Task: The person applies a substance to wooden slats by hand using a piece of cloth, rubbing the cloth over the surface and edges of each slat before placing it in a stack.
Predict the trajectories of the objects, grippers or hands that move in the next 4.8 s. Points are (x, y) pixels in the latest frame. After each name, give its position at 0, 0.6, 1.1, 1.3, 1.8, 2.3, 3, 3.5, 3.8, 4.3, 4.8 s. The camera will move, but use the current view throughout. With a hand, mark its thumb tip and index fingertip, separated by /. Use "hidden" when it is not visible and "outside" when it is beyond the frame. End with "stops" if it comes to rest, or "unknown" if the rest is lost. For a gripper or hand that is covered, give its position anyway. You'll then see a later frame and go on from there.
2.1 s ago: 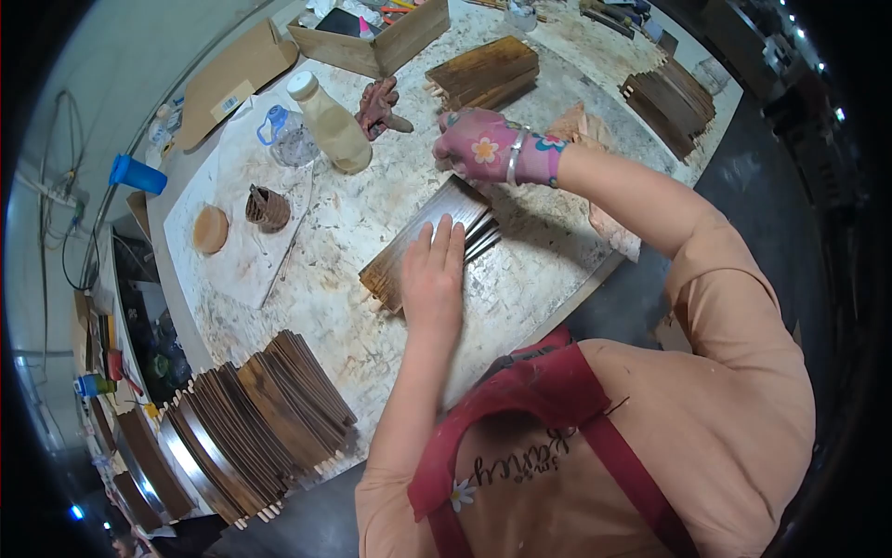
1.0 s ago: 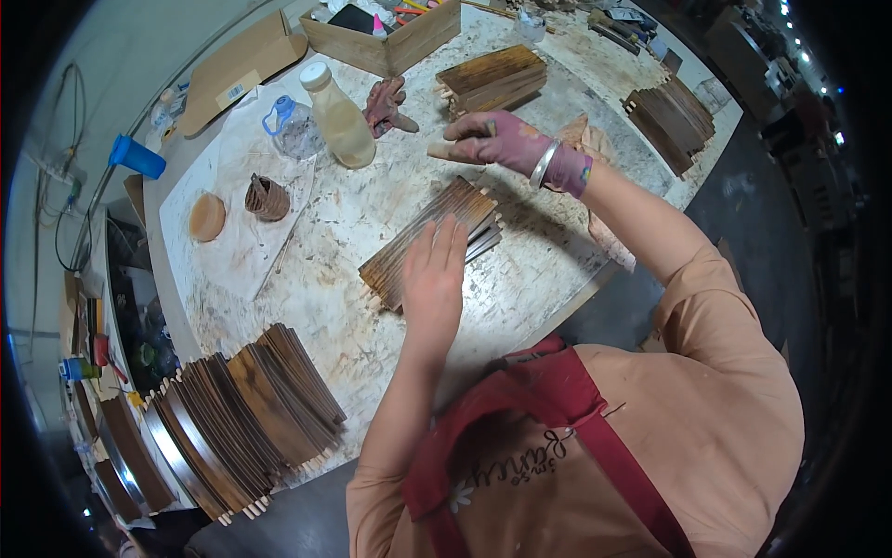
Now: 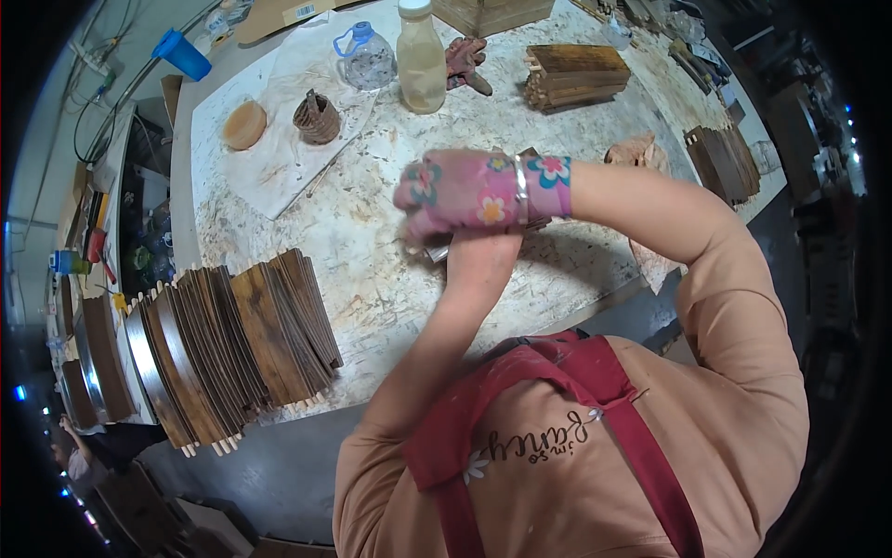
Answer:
brown sanding pad: hidden hidden hidden (431, 151) (587, 144) (592, 168) (403, 124) (354, 109) (338, 104) (310, 108) (333, 101)
dark glossy wooden slat: (490, 195) (490, 195) (490, 195) (490, 195) (493, 197) (310, 265) (305, 301) (305, 301) (305, 301) (305, 301) hidden
flat brown applicator stick: (314, 103) (314, 103) (314, 103) (314, 103) (314, 103) (314, 103) (314, 103) (320, 110) (291, 110) (286, 104) (289, 102)
left hand: (503, 228)/(515, 199) (504, 224)/(506, 199) (502, 232)/(504, 203) (503, 228)/(521, 196) (479, 222)/(479, 163) (332, 281)/(288, 248) (286, 106)/(285, 99) (310, 104)/(307, 106) (273, 98)/(272, 102) (269, 98)/(271, 102) (266, 102)/(267, 106)
right hand: (425, 234)/(415, 216) (443, 258)/(422, 250) (415, 224)/(411, 199) (437, 159)/(417, 143) (593, 143)/(583, 128) (598, 164)/(585, 154) (408, 107)/(400, 117) (351, 109)/(348, 104) (335, 109)/(319, 94) (319, 102)/(310, 101) (327, 86)/(325, 104)

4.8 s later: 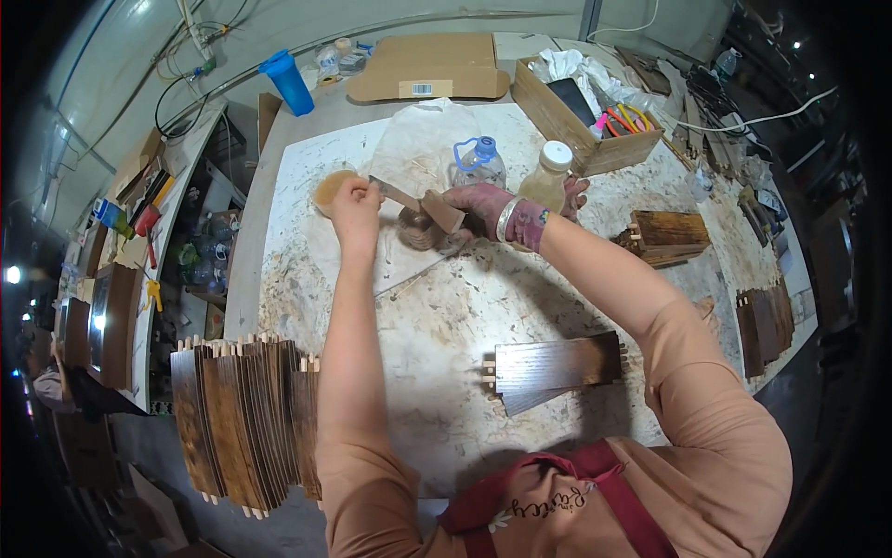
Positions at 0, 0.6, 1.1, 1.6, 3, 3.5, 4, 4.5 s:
brown sanding pad: (442, 212) (441, 217) (444, 224) (437, 207) (628, 318) (616, 324) (627, 358) (633, 396)
dark glossy wooden slat: (556, 364) (556, 364) (556, 364) (556, 364) (557, 361) (561, 384) (583, 406) (579, 406)
small stack of wooden slats: (556, 372) (556, 372) (556, 372) (556, 372) (556, 372) (560, 391) (583, 412) (578, 413)
flat brown applicator stick: (396, 194) (401, 217) (413, 219) (400, 211) hidden hidden hidden hidden
left hand: (374, 185)/(373, 190) (382, 226)/(383, 228) (393, 232)/(395, 232) (380, 213)/(379, 219) (564, 354)/(531, 340) (565, 377)/(527, 355) (580, 417)/(567, 364) (582, 412)/(566, 362)
right hand: (440, 195)/(433, 211) (446, 200)/(431, 210) (447, 208)/(435, 217) (431, 193)/(436, 193) (646, 316)/(631, 305) (632, 323)/(616, 314) (635, 360)/(625, 349) (638, 404)/(635, 385)

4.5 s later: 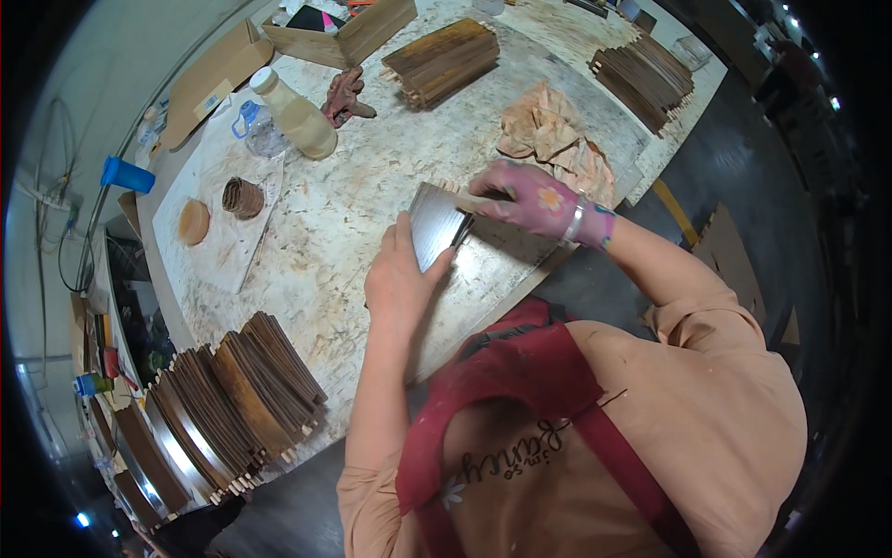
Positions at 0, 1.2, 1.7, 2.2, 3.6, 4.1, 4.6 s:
brown sanding pad: (477, 205) (454, 174) hidden hidden (501, 147) (373, 224) (372, 226)
stained peach cloth: (555, 139) (555, 139) (555, 139) (555, 139) (328, 295) (370, 302) (358, 326)
dark glossy wooden slat: (428, 247) (412, 261) (407, 271) (403, 280) (403, 280) (406, 271) (402, 278)
small stack of wooden slats: (433, 254) (419, 268) (416, 277) (413, 286) (413, 286) (412, 278) (408, 284)
left hand: (444, 251)/(399, 217) (476, 243)/(439, 213) (489, 244)/(451, 221) (491, 243)/(448, 212) (324, 295)/(301, 279) (349, 315)/(331, 301) (352, 342)/(338, 328)
right hand: (481, 209)/(478, 194) (461, 178)/(440, 153) (406, 325)/(391, 323) (369, 274)/(350, 277) (531, 124)/(469, 133) (380, 209)/(362, 210) (380, 209)/(365, 211)

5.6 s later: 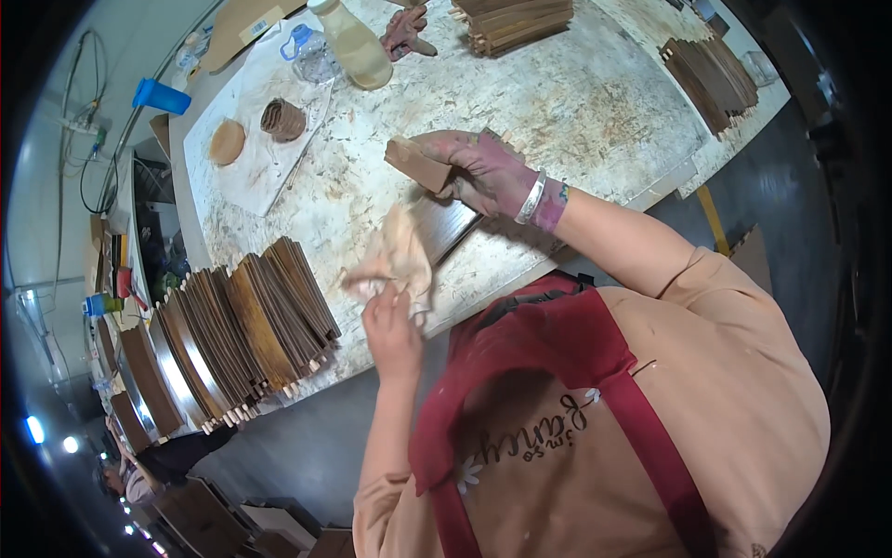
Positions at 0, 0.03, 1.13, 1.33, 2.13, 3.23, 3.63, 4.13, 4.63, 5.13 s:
brown sanding pad: (418, 165) (418, 164) (374, 286) (384, 288) (557, 115) (512, 134) (512, 146) (446, 164) (474, 169) (509, 176)
stained peach cloth: (394, 261) (391, 267) (497, 148) (494, 168) (465, 92) stops
dark glossy wooden slat: (446, 220) (444, 223) (455, 210) (454, 216) (455, 191) stops
small stack of wooden slats: (452, 229) (449, 231) (457, 220) (454, 226) (465, 206) stops
left hand: (406, 301)/(395, 273) (390, 306)/(377, 280) (519, 157)/(519, 126) (530, 171)/(527, 144) (460, 215)/(446, 157) (476, 222)/(463, 175) (476, 222)/(482, 188) (499, 229)/(488, 191) (518, 244)/(492, 206) (516, 235)/(488, 190)
right hand: (428, 150)/(408, 151) (424, 152)/(406, 155) (377, 300)/(361, 273) (382, 302)/(366, 274) (581, 104)/(552, 93) (509, 135)/(508, 127) (515, 159)/(505, 135) (445, 172)/(449, 157) (436, 252)/(407, 252) (391, 185)/(374, 182)

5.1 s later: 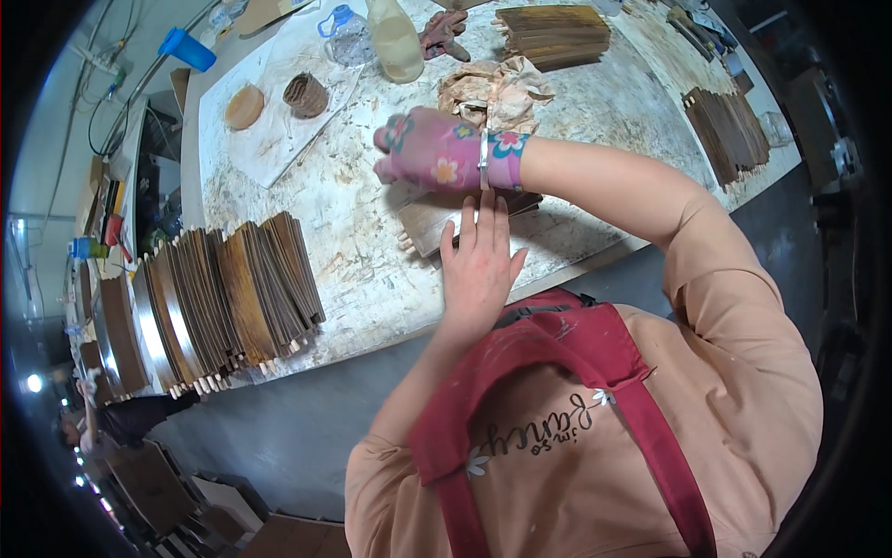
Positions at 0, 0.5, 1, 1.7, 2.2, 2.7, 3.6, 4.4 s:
brown sanding pad: (525, 191) (562, 206) (418, 246) (422, 232) (488, 132) (476, 137) (528, 124) (572, 141)
stained peach cloth: (492, 98) (501, 105) (526, 197) (497, 136) (409, 153) (388, 190) (401, 140) (401, 140)
dark glossy wooden slat: (453, 216) (453, 216) (469, 206) (498, 189) (474, 198) (461, 205) (476, 188) (293, 259)
small stack of wooden slats: (459, 225) (459, 225) (476, 215) (505, 198) (477, 210) (469, 214) (492, 200) (492, 200)
left hand: (518, 250)/(500, 202) (488, 112)/(494, 82) (527, 185)/(544, 161) (484, 109)/(479, 108) (414, 131)/(400, 131) (379, 209)/(366, 190) (483, 231)/(465, 171) (323, 255)/(282, 238)
right hand: (407, 179)/(390, 173) (562, 210)/(544, 185) (418, 262)/(400, 233) (416, 250)/(409, 227) (501, 136)/(474, 123) (495, 131)/(467, 117) (556, 125)/(534, 102) (586, 135)/(565, 122)

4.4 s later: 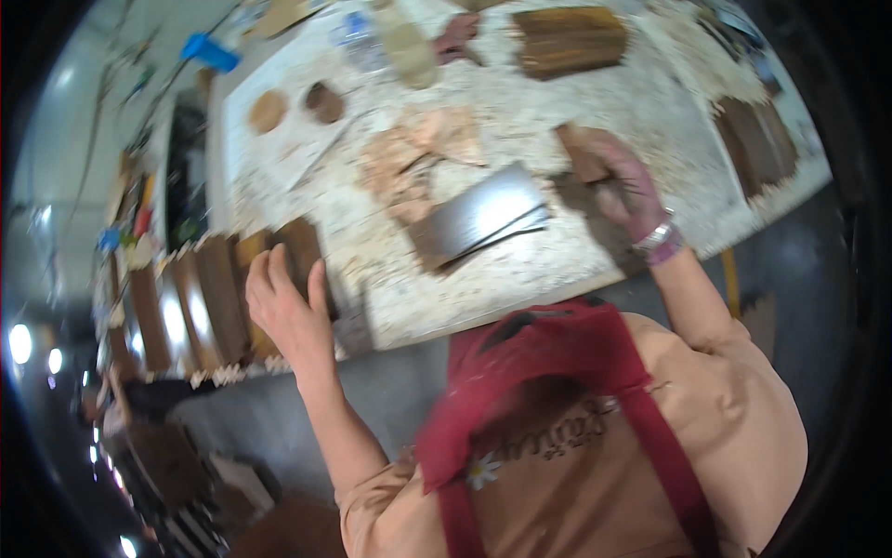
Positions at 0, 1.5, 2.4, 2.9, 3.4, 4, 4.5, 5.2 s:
brown sanding pad: (581, 153) (590, 204) (401, 206) (616, 142) (530, 176) (407, 218) (459, 206) (415, 240)
dark glossy wooden slat: (477, 213) (484, 217) (460, 238) (491, 198) (495, 224) (407, 264) stops
small stack of wooden slats: (484, 226) (475, 238) (411, 270) stops
left hand: (331, 266)/(292, 250) (470, 201)/(469, 191) (527, 237)/(527, 196) (491, 220)/(482, 193) (503, 250)/(489, 198) (498, 241)/(510, 213) (507, 237)/(512, 206) (500, 242)/(509, 217)
right hand: (596, 147)/(574, 133) (587, 218)/(586, 185) (414, 205)/(396, 193) (616, 141)/(610, 119) (524, 177)/(528, 162) (408, 221)/(422, 204) (480, 213)/(468, 202) (423, 229)/(403, 214)

